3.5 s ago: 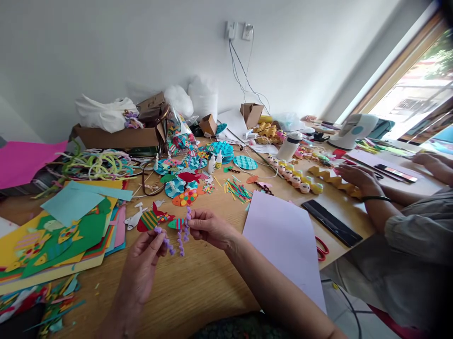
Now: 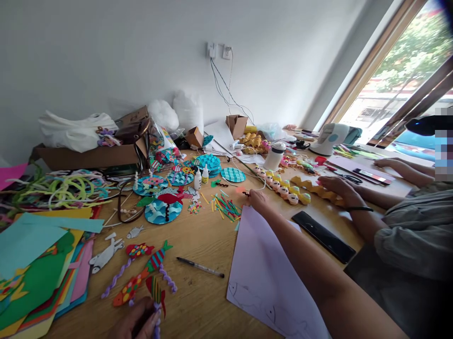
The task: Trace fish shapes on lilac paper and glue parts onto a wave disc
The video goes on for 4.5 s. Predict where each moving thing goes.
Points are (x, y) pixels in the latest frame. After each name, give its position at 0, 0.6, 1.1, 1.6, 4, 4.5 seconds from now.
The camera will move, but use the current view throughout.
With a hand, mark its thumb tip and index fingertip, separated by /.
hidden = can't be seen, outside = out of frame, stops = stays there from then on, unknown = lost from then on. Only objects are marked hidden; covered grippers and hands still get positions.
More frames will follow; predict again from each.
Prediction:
red paper fish with green and yellow stripes and purple stem: hidden hidden (150, 292) (130, 284) (79, 338) (79, 338)
plain orange paper fish with dark brown stem: (241, 188) (246, 179) (200, 208) (176, 219) (152, 314) (152, 314)
right hand: (247, 197)/(248, 195) (245, 194)/(246, 192) (218, 214)/(213, 212) (192, 238)/(192, 238) (238, 207)/(236, 203) (236, 203)/(237, 200)

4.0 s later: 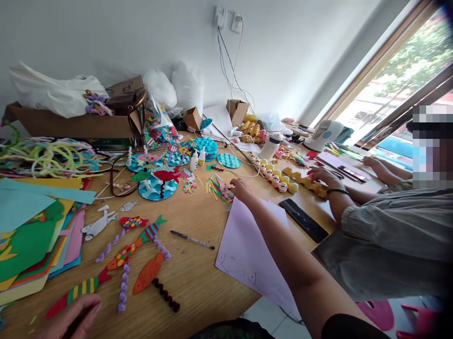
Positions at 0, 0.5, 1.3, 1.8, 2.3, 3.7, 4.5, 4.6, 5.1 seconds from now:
pink polka-dot paper fish with dark brown stem: hidden hidden (144, 223) (136, 218) (135, 220) (123, 245) (110, 263) (112, 260) (181, 222)
right hand: (231, 190)/(229, 186) (230, 186)/(231, 184) (172, 228)/(171, 229) (151, 234)/(155, 229) (139, 243)/(150, 237) (137, 266)/(145, 254) (140, 277)/(150, 263) (168, 264)/(171, 258) (243, 248)/(241, 251)

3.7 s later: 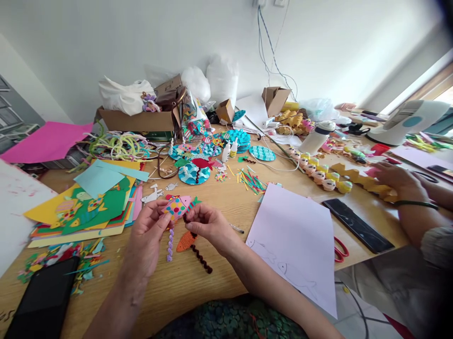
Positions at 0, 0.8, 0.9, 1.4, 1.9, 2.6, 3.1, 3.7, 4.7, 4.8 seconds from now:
pink polka-dot paper fish with dark brown stem: (177, 207) (166, 219) (166, 219) (214, 201) (228, 193) stops
lilac paper sheet with fish outlines: (294, 237) (294, 237) (294, 237) (294, 237) (294, 237) (303, 234) (319, 204) (310, 179) (313, 174) (312, 192)
left hand: (172, 213)/(167, 203) (183, 225)/(179, 220) (182, 226)/(178, 221) (221, 212)/(216, 210) (227, 195)/(224, 194) (255, 238)/(259, 232) (250, 195)/(246, 191) (258, 171)/(260, 155) (283, 164)/(280, 144) (283, 179)/(278, 161)
right hand: (184, 227)/(189, 220) (186, 236)/(192, 229) (205, 233)/(207, 229) (276, 236)/(272, 239) (285, 234)/(280, 237) (327, 263)/(329, 262) (362, 210)/(350, 200) (372, 178)/(359, 167) (349, 207)/(345, 208) (373, 210)/(370, 213)

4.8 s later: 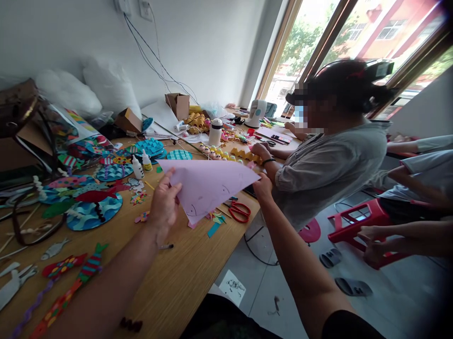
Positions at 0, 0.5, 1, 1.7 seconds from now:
lilac paper sheet with fish outlines: (207, 184) (214, 207) stops
pink polka-dot paper fish with white stem: hidden (236, 169) (148, 212) (44, 270)
left hand: (183, 182)/(176, 167) (195, 214)/(196, 204) (148, 232)/(149, 226) (76, 272)/(77, 265)
right hand: (250, 177)/(250, 179) (231, 188)/(232, 191) (150, 237)/(154, 235) (82, 280)/(92, 273)

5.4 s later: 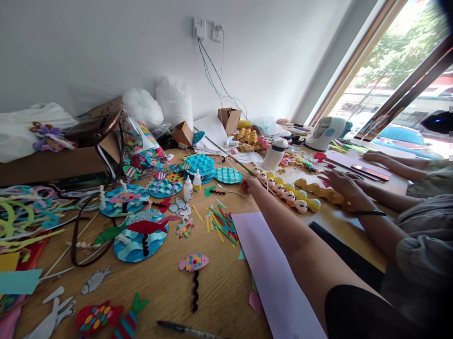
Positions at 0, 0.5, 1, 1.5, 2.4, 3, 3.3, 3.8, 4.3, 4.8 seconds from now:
blue paper disc with wave strips: (227, 175) (231, 177) (237, 179) (250, 282) outside outside stops
black and clear pen: (190, 331) (190, 331) (190, 331) (190, 331) (190, 331) (190, 331) (187, 331) (203, 296) (226, 288) (230, 288)

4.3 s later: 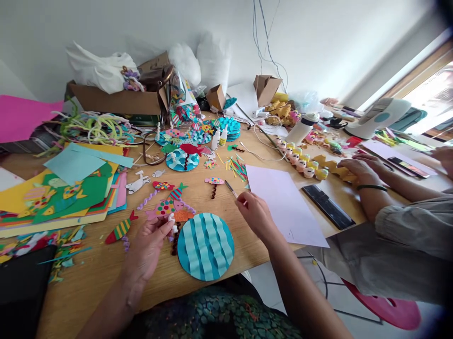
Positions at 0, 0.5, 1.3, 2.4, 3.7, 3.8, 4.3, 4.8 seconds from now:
pink polka-dot paper fish with white stem: (166, 208) (173, 202) (233, 198) (232, 210) (203, 227) (203, 229) (195, 238) (187, 241)
blue paper disc with wave strips: (205, 246) (205, 246) (206, 247) (199, 238) (189, 227) stops
left hand: (176, 221)/(172, 218) (183, 213)/(179, 207) (177, 267)/(182, 265) (165, 250)/(170, 237) (185, 245)/(188, 246) (187, 249)/(188, 247) (185, 248)/(187, 244) (184, 250)/(185, 237)
right hand: (235, 203)/(235, 207) (176, 223)/(177, 220) (223, 205)/(225, 206) (226, 216)/(223, 220) (199, 236)/(206, 240) (202, 238)/(205, 242) (193, 246)/(198, 253) (190, 247)/(194, 254)

